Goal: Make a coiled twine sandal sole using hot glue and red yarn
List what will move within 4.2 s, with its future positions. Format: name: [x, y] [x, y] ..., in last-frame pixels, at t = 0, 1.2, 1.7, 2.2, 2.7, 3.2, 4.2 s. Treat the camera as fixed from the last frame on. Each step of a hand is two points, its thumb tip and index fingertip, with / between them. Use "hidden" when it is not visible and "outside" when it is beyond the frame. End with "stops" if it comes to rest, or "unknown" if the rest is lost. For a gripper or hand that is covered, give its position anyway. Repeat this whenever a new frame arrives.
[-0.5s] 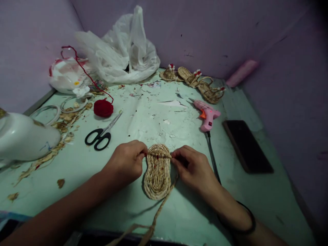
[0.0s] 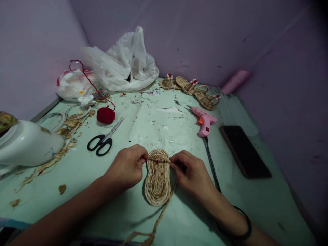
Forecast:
coiled twine sandal sole: [157, 178] [157, 178] [155, 146] [157, 147] [157, 154] [158, 158] [158, 158]
braided twine strand with red tip: [170, 163] [178, 181] [192, 203] [184, 193] [184, 193] [184, 167] [169, 144]
left hand: [142, 159]/[146, 161] [147, 146]/[153, 147] [150, 144]/[148, 143] [143, 139]/[144, 141] [156, 132]/[160, 133] [157, 157]/[158, 159] [147, 142]/[152, 145]
right hand: [174, 165]/[170, 165] [185, 180]/[181, 184] [196, 199]/[194, 205] [191, 195]/[186, 198] [189, 199]/[187, 196] [184, 172]/[186, 173] [169, 143]/[167, 143]

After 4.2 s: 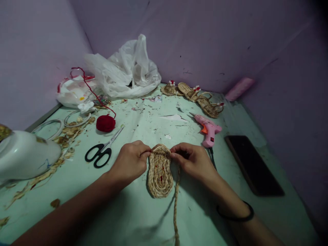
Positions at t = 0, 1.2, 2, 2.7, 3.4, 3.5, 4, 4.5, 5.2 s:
right hand: [172, 154]/[169, 154] [175, 158]/[171, 158] [176, 159]/[172, 158] stops

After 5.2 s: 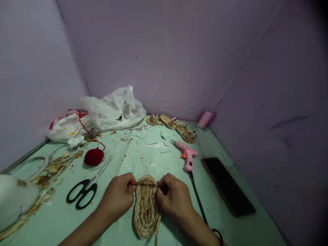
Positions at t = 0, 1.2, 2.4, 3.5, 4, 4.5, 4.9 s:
braided twine strand with red tip: [157, 185] [157, 187] [156, 187] [143, 181] [150, 178] [149, 182] [151, 184]
left hand: [132, 186]/[134, 190] [134, 188]/[135, 191] [132, 186]/[137, 189] [135, 178]/[140, 179] [142, 189]/[141, 189] [138, 192]/[140, 196] [141, 195]/[142, 196]
right hand: [162, 189]/[158, 190] [161, 190]/[159, 191] [160, 190]/[158, 191] [144, 181]/[142, 185] [151, 180]/[153, 186] [146, 191]/[147, 197] [144, 184]/[152, 184]

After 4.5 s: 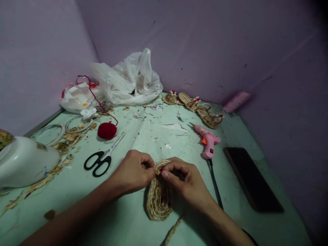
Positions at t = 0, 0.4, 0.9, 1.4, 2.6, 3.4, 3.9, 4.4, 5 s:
braided twine strand with red tip: [165, 163] [167, 165] [168, 169] [169, 170] [169, 171] [166, 171] [166, 171] [169, 176] [169, 164]
left hand: [152, 171]/[154, 175] [156, 174]/[157, 175] [155, 179]/[156, 178] [155, 180]/[158, 180] [157, 181]/[159, 180] [159, 182]/[157, 180] [155, 179]/[157, 179] [158, 181]/[158, 182] [155, 172]/[154, 171]
right hand: [162, 172]/[163, 178] [161, 165]/[169, 165] [162, 176]/[168, 166] [165, 176]/[169, 170] [167, 177]/[172, 169] [165, 177]/[171, 173] [163, 175]/[172, 172] [163, 181]/[172, 176] [183, 164]/[192, 183]

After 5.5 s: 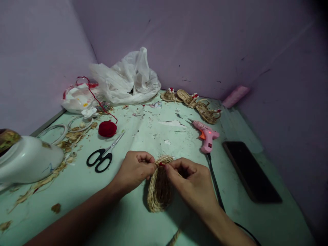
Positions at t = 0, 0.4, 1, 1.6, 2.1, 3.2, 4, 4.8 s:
braided twine strand with red tip: [165, 161] [164, 162] [164, 161] [165, 164] [164, 168] [167, 173] [164, 165] [162, 164]
left hand: [153, 168]/[155, 167] [155, 168]/[154, 169] [158, 171]/[156, 172] [160, 171]/[158, 173] [153, 171]/[157, 177] [150, 164]/[150, 169] [154, 167]/[152, 163] [151, 163]/[153, 154]
right hand: [167, 166]/[167, 174] [163, 172]/[163, 183] [164, 170]/[164, 173] [164, 169]/[162, 165] [158, 172]/[159, 170] [163, 162]/[163, 168] [164, 169]/[167, 166] [165, 168]/[168, 176]

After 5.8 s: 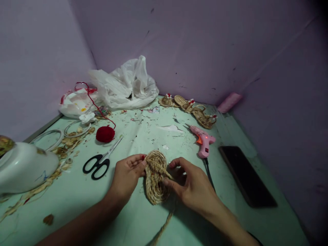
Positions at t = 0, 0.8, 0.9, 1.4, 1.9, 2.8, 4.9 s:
braided twine strand with red tip: [167, 174] [167, 164] [168, 162] [167, 165] [167, 164] [168, 164] [176, 166]
left hand: [151, 161]/[148, 158] [153, 162]/[152, 160] [153, 163]/[154, 162] [148, 166]/[151, 161] [149, 167]/[151, 165] [151, 166]/[152, 164] [91, 160]/[93, 156]
right hand: [165, 182]/[167, 172] [167, 162]/[168, 164] [168, 161]/[169, 163] [169, 165]/[167, 165] [172, 166]/[167, 165] [172, 167]/[167, 166] [177, 170]/[177, 172]

